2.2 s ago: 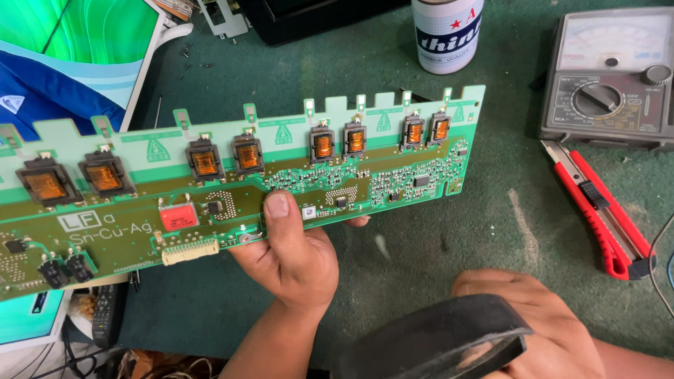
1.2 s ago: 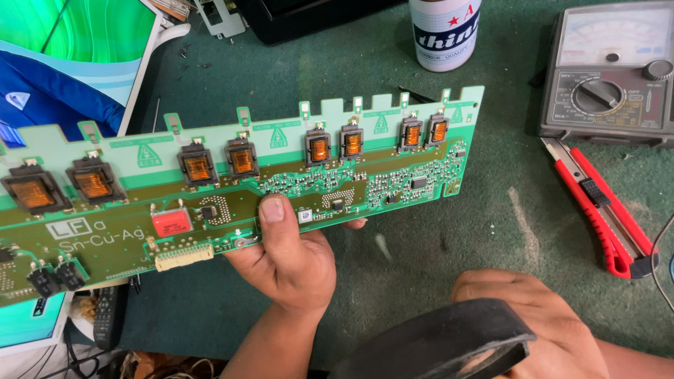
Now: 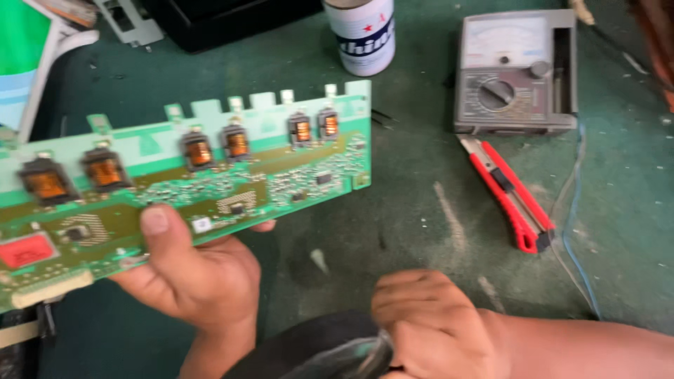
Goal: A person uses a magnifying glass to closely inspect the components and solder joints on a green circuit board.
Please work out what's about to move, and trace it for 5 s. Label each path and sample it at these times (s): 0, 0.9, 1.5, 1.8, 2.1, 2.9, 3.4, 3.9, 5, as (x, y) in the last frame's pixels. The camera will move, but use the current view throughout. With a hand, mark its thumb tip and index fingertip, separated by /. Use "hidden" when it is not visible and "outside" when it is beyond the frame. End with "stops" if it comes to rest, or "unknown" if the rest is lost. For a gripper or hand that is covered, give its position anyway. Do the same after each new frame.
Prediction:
long green circuit board: (137, 192) (214, 206) (202, 210) (181, 214) (180, 217) (190, 227) (191, 225) (200, 202) (240, 200)
black-rimmed magnifying glass: (314, 354) (323, 344) (327, 366) (328, 365) (325, 366) (324, 377) (338, 378) (338, 369) (310, 372)
left hand: (162, 218)/(78, 205) (288, 220)/(273, 190) (272, 226)/(259, 193) (254, 232)/(252, 197) (253, 232)/(251, 198) (261, 238)/(247, 201) (263, 238)/(256, 203) (267, 211)/(247, 186) (284, 204)/(293, 172)
right hand: (389, 376)/(426, 360) (370, 378)/(388, 360) (387, 351)/(403, 357) (373, 341)/(366, 353) (399, 343)/(384, 348) (371, 366)/(379, 378) (429, 346)/outside (391, 362)/(398, 375) outside/(396, 375)

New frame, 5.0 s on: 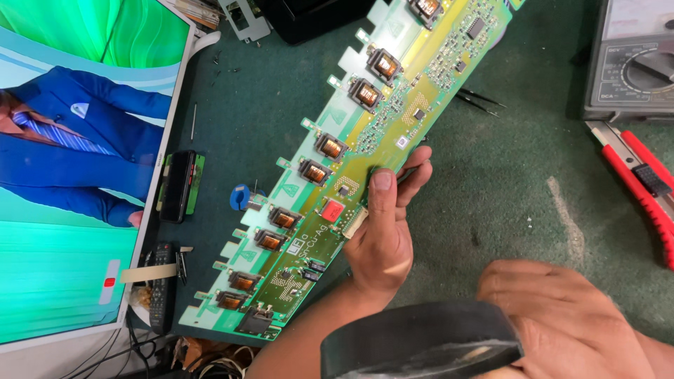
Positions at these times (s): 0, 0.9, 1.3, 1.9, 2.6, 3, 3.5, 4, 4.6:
long green circuit board: (342, 174) (329, 190) (327, 186) (329, 187) (336, 187) (346, 192) (331, 197) stops
black-rimmed magnifying glass: (421, 344) (416, 341) (462, 351) (479, 352) (498, 360) (509, 364) (504, 349) stops
left hand: (386, 180)/(395, 149) (377, 194)/(396, 164) (375, 192)/(389, 157) (377, 193)/(392, 159) (387, 191)/(408, 164) (396, 197)/(418, 167) (383, 203)/(403, 170) stops
right hand: (486, 363)/(517, 364) (480, 341)/(467, 336) (488, 350)/(459, 345) (490, 358)/(463, 357) (490, 361)/(472, 370) (480, 364)/(470, 368) (489, 353)/(470, 361) stops

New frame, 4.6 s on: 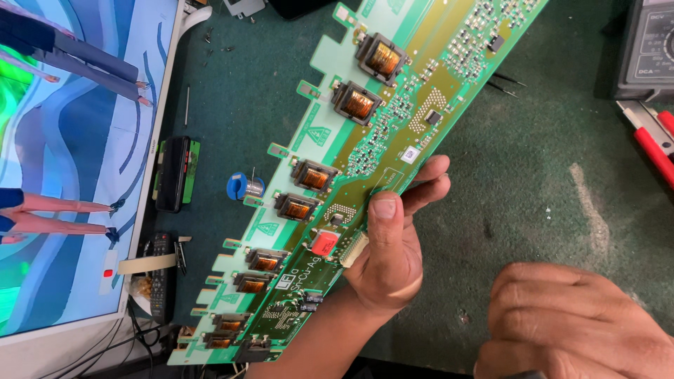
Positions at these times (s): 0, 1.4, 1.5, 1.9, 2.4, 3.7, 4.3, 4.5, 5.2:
long green circuit board: (333, 195) (334, 193) (336, 190) (348, 184) (353, 184) (349, 186) (331, 157) (298, 151) (382, 255)
black-rimmed magnifying glass: (523, 376) outside outside outside outside outside outside outside (425, 185)
left hand: (388, 201)/(410, 159) (388, 199)/(412, 159) (389, 195)/(414, 156) (407, 182)/(438, 157) (412, 183)/(439, 160) (407, 182)/(435, 158) (390, 176)/(425, 192) (349, 186)/(316, 136) (297, 214)/(421, 179)
right hand: outside outside outside outside outside outside outside outside (546, 275)/(524, 247)

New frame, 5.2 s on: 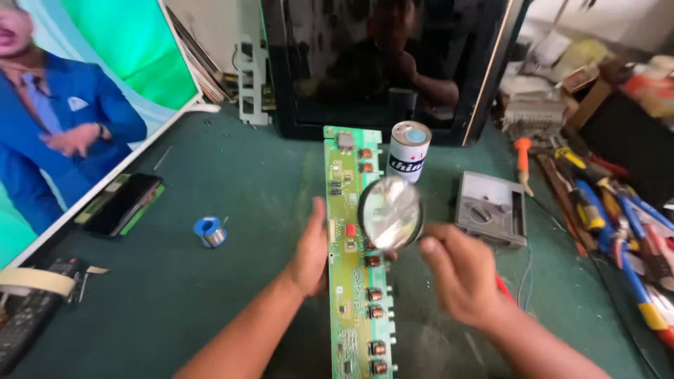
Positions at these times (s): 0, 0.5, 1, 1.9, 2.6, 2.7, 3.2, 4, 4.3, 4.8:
long green circuit board: (358, 253) (369, 256) (374, 248) (393, 293) (370, 282) (367, 285) (357, 298) (377, 248) (377, 247) (369, 268)
black-rimmed magnifying glass: (391, 213) (418, 250) (432, 297) (402, 233) (403, 256) (402, 259) (400, 264) (406, 298) (402, 302) (405, 248)
left hand: (327, 213)/(383, 220) (341, 234)/(385, 250) (336, 236)/(403, 261) (377, 257)/(396, 257) (339, 260)/(377, 280) (336, 264)/(373, 286) (320, 288)/(350, 308) (351, 241)/(402, 251) (350, 236)/(400, 249) (334, 240)/(384, 263)
right hand: (433, 250)/(424, 249) (444, 275)/(433, 276) (464, 299)/(429, 299) (445, 272)/(430, 266) (441, 281)/(429, 282) (442, 283)/(429, 286) (436, 279)/(428, 286) (432, 306)/(417, 296) (437, 315)/(410, 288) (447, 275)/(431, 277)

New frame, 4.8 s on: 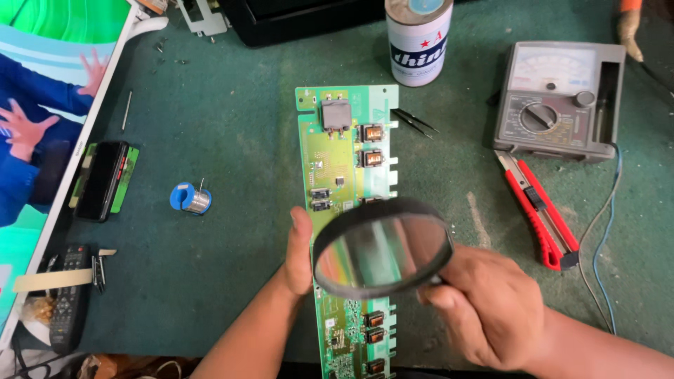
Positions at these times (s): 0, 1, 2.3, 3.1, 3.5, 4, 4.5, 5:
black-rimmed magnifying glass: (382, 249) (379, 299) (377, 322) stops
left hand: (298, 220)/(377, 231) (285, 250)/(384, 248) (281, 260)/(394, 235) (281, 262)/(390, 242) (281, 264)/(386, 238) (281, 265)/(384, 239) (279, 266)/(392, 242) (280, 267)/(390, 243)
right hand: (446, 304)/(426, 290) (443, 332)/(421, 306) (422, 356)/(394, 284) (419, 353)/(394, 295) (421, 352)/(395, 287) (419, 353)/(392, 291) (422, 350)/(396, 298) (420, 351)/(395, 296)

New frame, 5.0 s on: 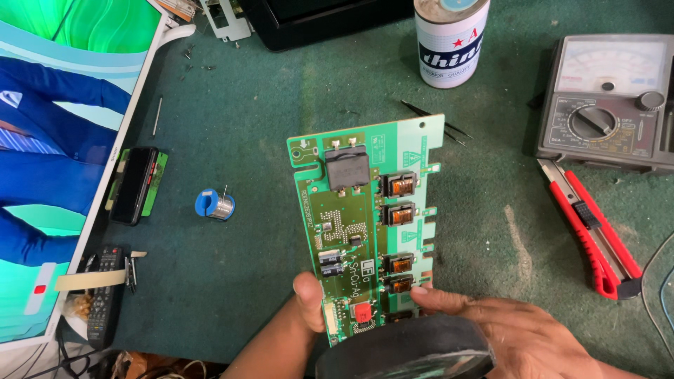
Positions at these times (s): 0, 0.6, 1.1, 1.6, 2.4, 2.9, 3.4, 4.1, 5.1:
long green circuit board: (370, 260) (370, 260) (370, 260) (371, 260) (372, 260) (371, 257) (362, 257) (353, 264) (355, 268)
black-rimmed magnifying glass: (404, 353) (404, 353) (401, 351) (399, 351) (398, 352) (397, 351) (383, 371) (383, 367) outside
left hand: (303, 287)/(421, 263) (300, 289)/(431, 268) (301, 289)/(422, 260) (298, 285)/(429, 264) (301, 289)/(429, 271) (299, 279)/(427, 263) (298, 240)/(409, 242) (300, 238)/(398, 236) (300, 237)/(400, 234)
right hand: outside/(426, 318) outside/(428, 321) outside/(423, 322) outside/(429, 340) outside/(428, 343) outside/(424, 327) outside/(432, 372) outside outside

